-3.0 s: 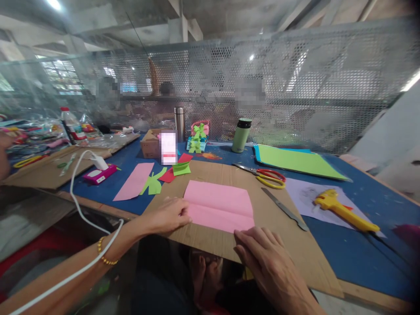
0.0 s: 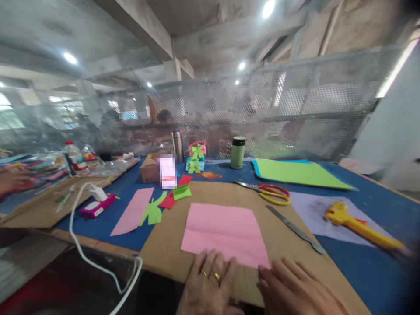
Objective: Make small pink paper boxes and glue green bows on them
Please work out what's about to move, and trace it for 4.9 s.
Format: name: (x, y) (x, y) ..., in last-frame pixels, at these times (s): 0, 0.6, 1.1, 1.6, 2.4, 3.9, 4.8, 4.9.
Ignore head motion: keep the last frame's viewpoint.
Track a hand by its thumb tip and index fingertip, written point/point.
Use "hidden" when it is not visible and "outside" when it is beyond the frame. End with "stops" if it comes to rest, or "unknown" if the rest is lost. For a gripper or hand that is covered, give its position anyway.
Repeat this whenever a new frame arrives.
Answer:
folded pink paper sheet: (224, 233) (217, 231) (216, 231) (218, 232) (220, 232) (220, 242) (223, 241) (223, 241)
left hand: (244, 295)/(235, 259) (234, 299)/(234, 261) (232, 296)/(233, 260) outside/(234, 262) (195, 246)/(185, 256) (205, 288)/(219, 253) (215, 285)/(212, 232) (214, 284)/(212, 232)
right hand: (273, 281)/(268, 286) (242, 263)/(253, 276) (267, 267)/(280, 281) (250, 270)/(265, 280) (252, 272)/(264, 276) (255, 283)/(245, 256) (261, 276)/(245, 261) (269, 278)/(246, 261)

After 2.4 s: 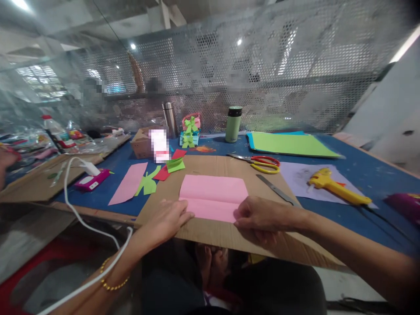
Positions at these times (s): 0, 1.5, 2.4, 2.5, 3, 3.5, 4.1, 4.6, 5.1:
folded pink paper sheet: (213, 198) (213, 207) (216, 205) (216, 205) (217, 204) (214, 194) stops
left hand: (191, 210)/(182, 218) (199, 241)/(211, 215) (207, 238)/(207, 199) (207, 238)/(206, 199) (208, 230)/(208, 201) (188, 192)/(188, 199) (188, 195)/(197, 188) (186, 199)/(197, 186) (188, 201)/(201, 194)
right hand: (240, 228)/(250, 230) (242, 236)/(235, 216) (247, 231)/(235, 220) (254, 232)/(235, 220) (254, 222)/(249, 218) (247, 195)/(255, 208) (247, 198)/(247, 189) (249, 197)/(242, 199) (247, 198)/(239, 195)

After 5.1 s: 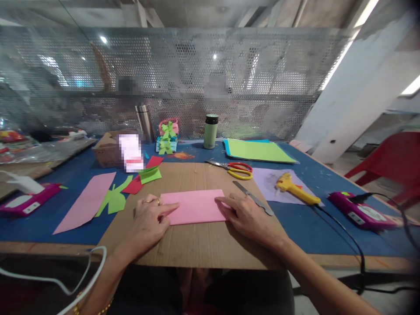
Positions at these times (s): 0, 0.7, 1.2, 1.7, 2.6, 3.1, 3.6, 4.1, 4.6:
left hand: (163, 216)/(179, 205) (163, 218)/(178, 206) (162, 218)/(178, 206) (164, 217)/(178, 207) (154, 220)/(161, 194) (156, 220)/(164, 203) (158, 227)/(170, 215) (185, 236)/(178, 211) (202, 246)/(184, 209)
right hand: (224, 206)/(217, 204) (224, 207)/(217, 202) (226, 208)/(221, 198) (227, 209)/(234, 207) (222, 206)/(216, 204) (222, 207)/(215, 201) (222, 207)/(214, 200) (223, 207)/(215, 203) (223, 209)/(216, 206)

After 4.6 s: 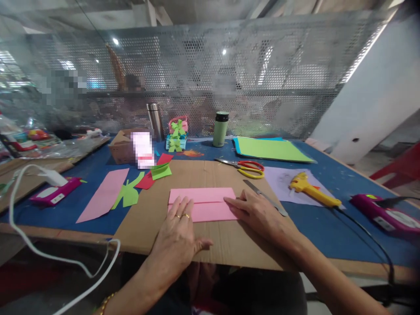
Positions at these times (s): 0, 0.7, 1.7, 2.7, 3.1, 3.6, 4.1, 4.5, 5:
left hand: (213, 243)/(195, 206) (209, 240)/(201, 206) (211, 241)/(200, 206) (233, 263)/(215, 220) (198, 252)/(189, 221) (167, 238)/(158, 222) (199, 216)/(186, 225) (188, 218)/(182, 223) (165, 217)/(158, 223)
right hand: (234, 208)/(226, 204) (236, 207)/(227, 198) (252, 230)/(248, 231) (215, 248)/(206, 210) (215, 248)/(205, 210) unknown

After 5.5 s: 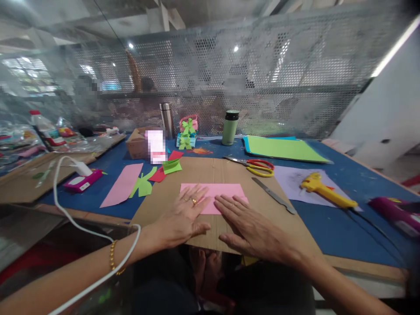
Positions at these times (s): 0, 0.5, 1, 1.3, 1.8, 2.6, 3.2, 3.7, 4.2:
left hand: (209, 229)/(209, 200) (212, 231)/(211, 201) (211, 230)/(210, 201) (211, 230)/(211, 201) (210, 230)/(211, 201) (210, 228)/(210, 201) (219, 230)/(219, 223) (186, 226)/(193, 221) (215, 186)/(215, 185)
right hand: (222, 239)/(214, 204) (226, 205)/(239, 218) (217, 215)/(233, 221) (222, 216)/(234, 222) (240, 217)/(252, 223) (239, 218)/(230, 219) (240, 226)/(229, 219) (244, 229)/(232, 223) (261, 166)/(255, 167)

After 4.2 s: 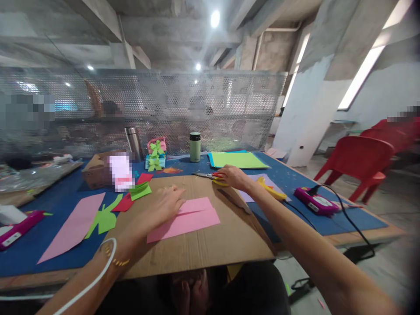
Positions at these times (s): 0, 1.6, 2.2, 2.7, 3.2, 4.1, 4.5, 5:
folded pink paper sheet: (184, 218) (165, 192) stops
left hand: (183, 202)/(184, 201) (170, 177)/(166, 179) stops

